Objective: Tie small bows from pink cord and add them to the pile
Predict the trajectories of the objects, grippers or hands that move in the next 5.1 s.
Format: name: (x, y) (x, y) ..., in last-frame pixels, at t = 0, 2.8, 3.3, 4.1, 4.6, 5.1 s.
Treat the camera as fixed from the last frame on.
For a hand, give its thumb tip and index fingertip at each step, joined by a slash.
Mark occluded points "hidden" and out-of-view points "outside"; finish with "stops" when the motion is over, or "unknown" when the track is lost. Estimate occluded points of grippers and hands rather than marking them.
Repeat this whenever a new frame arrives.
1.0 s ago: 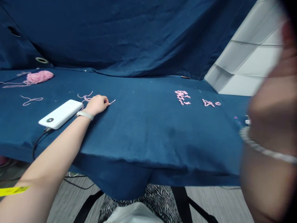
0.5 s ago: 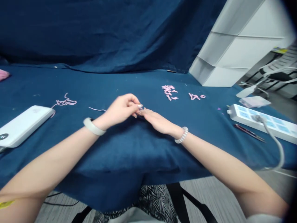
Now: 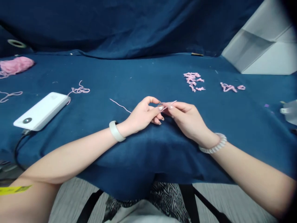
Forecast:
short length of pink cord: (130, 112) (168, 161) (163, 152) (162, 98) (165, 99) (166, 101)
right hand: (164, 108)/(160, 110) (208, 128)/(178, 88) (216, 129)/(175, 91) (193, 89)/(192, 79) (196, 86)/(197, 80) (181, 102)/(179, 98)

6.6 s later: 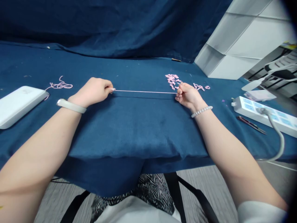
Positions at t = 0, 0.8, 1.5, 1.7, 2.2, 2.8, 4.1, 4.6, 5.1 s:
short length of pink cord: (148, 92) (136, 81) (134, 109) (135, 108) (135, 108) (135, 109) (132, 115) (133, 116) (134, 117)
left hand: (113, 89)/(112, 94) (93, 50)/(101, 70) (136, 89)/(135, 85) (138, 90)/(137, 91) (144, 93)/(141, 93) (144, 90)/(140, 93) (147, 101)/(140, 100) (147, 102)/(141, 100) (148, 102)/(137, 103)
right hand: (178, 85)/(183, 88) (169, 85)/(172, 89) (149, 87)/(152, 93) (146, 88)/(149, 95) (143, 88)/(145, 95) (143, 87)/(144, 95) (138, 98)/(146, 103) (138, 97)/(143, 100) (136, 95)/(140, 101)

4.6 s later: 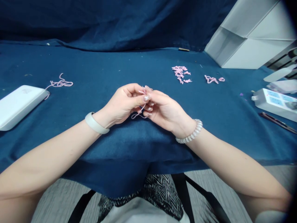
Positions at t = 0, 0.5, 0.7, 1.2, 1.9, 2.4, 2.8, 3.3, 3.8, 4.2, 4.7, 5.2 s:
short length of pink cord: (137, 115) (138, 116) (138, 116) (139, 119) (137, 121) (136, 121) (136, 121) (137, 113) (143, 92) (139, 89) (135, 85) (134, 85)
left hand: (153, 98)/(146, 96) (154, 98)/(141, 99) (153, 93)/(141, 97) (144, 85)/(138, 92) (152, 101)/(149, 103) (153, 102)/(150, 104) (154, 101)/(151, 103) (141, 80)/(141, 83) (140, 79)/(137, 84) (125, 67)/(124, 72) (119, 63)/(119, 71) (117, 61)/(116, 72)
right hand: (142, 92)/(148, 97) (139, 90)/(144, 98) (147, 78)/(145, 98) (134, 92)/(135, 102) (145, 92)/(146, 95) (143, 91)/(149, 99) (146, 84)/(150, 93) (137, 87)/(133, 99) (140, 91)/(140, 101) (145, 92)/(144, 102) (149, 91)/(149, 100) (148, 91)/(152, 100)

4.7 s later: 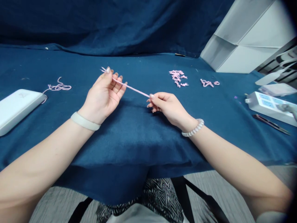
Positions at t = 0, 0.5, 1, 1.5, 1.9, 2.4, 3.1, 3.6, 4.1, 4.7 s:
short length of pink cord: (134, 89) (133, 89) (131, 94) (139, 109) (137, 116) (140, 117) (136, 121) (137, 124) (137, 124) (141, 117)
left hand: (118, 68)/(118, 76) (116, 66)/(116, 77) (113, 70)/(113, 71) (148, 96)/(140, 96) (155, 102)/(144, 105) (156, 108)/(148, 113) (153, 114)/(146, 118) (153, 120)/(145, 123) (153, 121)/(145, 123) (150, 103)/(152, 104)
right hand: (147, 95)/(148, 103) (147, 95)/(151, 103) (148, 95)/(151, 102) (151, 98)/(156, 100) (150, 106)/(152, 107) (153, 107)/(152, 109) (150, 112)/(150, 112) (147, 119)/(146, 109) (147, 117)/(143, 114) (153, 104)/(151, 107)

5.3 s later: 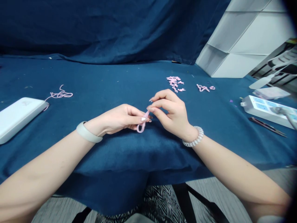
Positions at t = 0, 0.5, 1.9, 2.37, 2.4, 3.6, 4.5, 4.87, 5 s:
short length of pink cord: (142, 126) (149, 109) (151, 104) (149, 104) (149, 104) (149, 107) (149, 104) (143, 106) (143, 106)
left hand: (150, 121)/(146, 127) (149, 116)/(148, 119) (141, 114)/(140, 116) (138, 112)/(138, 114) (138, 111)/(137, 115) (150, 110)/(152, 113) (145, 111)/(142, 112) (144, 104)/(142, 110) (144, 104)/(142, 109)
right hand: (152, 107)/(151, 110) (158, 98)/(157, 102) (157, 94)/(157, 99) (157, 95)/(157, 100) (158, 95)/(157, 100) (153, 98)/(154, 103) (155, 96)/(156, 102) (145, 104)/(147, 111) (144, 105)/(145, 111)

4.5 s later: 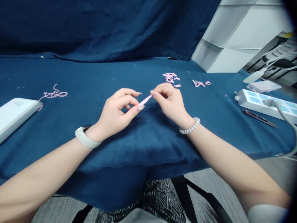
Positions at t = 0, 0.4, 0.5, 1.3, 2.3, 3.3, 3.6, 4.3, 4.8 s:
short length of pink cord: (145, 100) (139, 102) (139, 102) (141, 103) (142, 97) (134, 95) (134, 96) (133, 95) (132, 93)
left hand: (140, 107)/(139, 109) (139, 99)/(138, 106) (139, 99)/(138, 104) (139, 100)/(134, 89) (138, 108)/(143, 105) (135, 90)/(137, 93) (137, 91)/(135, 94) (133, 89)/(133, 91) (137, 91)/(129, 93)
right hand: (151, 92)/(152, 98) (141, 101)/(143, 107) (140, 102)/(142, 108) (143, 99)/(144, 104) (148, 89)/(149, 98) (143, 98)/(143, 103) (142, 99)/(142, 104) (140, 100)/(142, 106) (139, 101)/(140, 106)

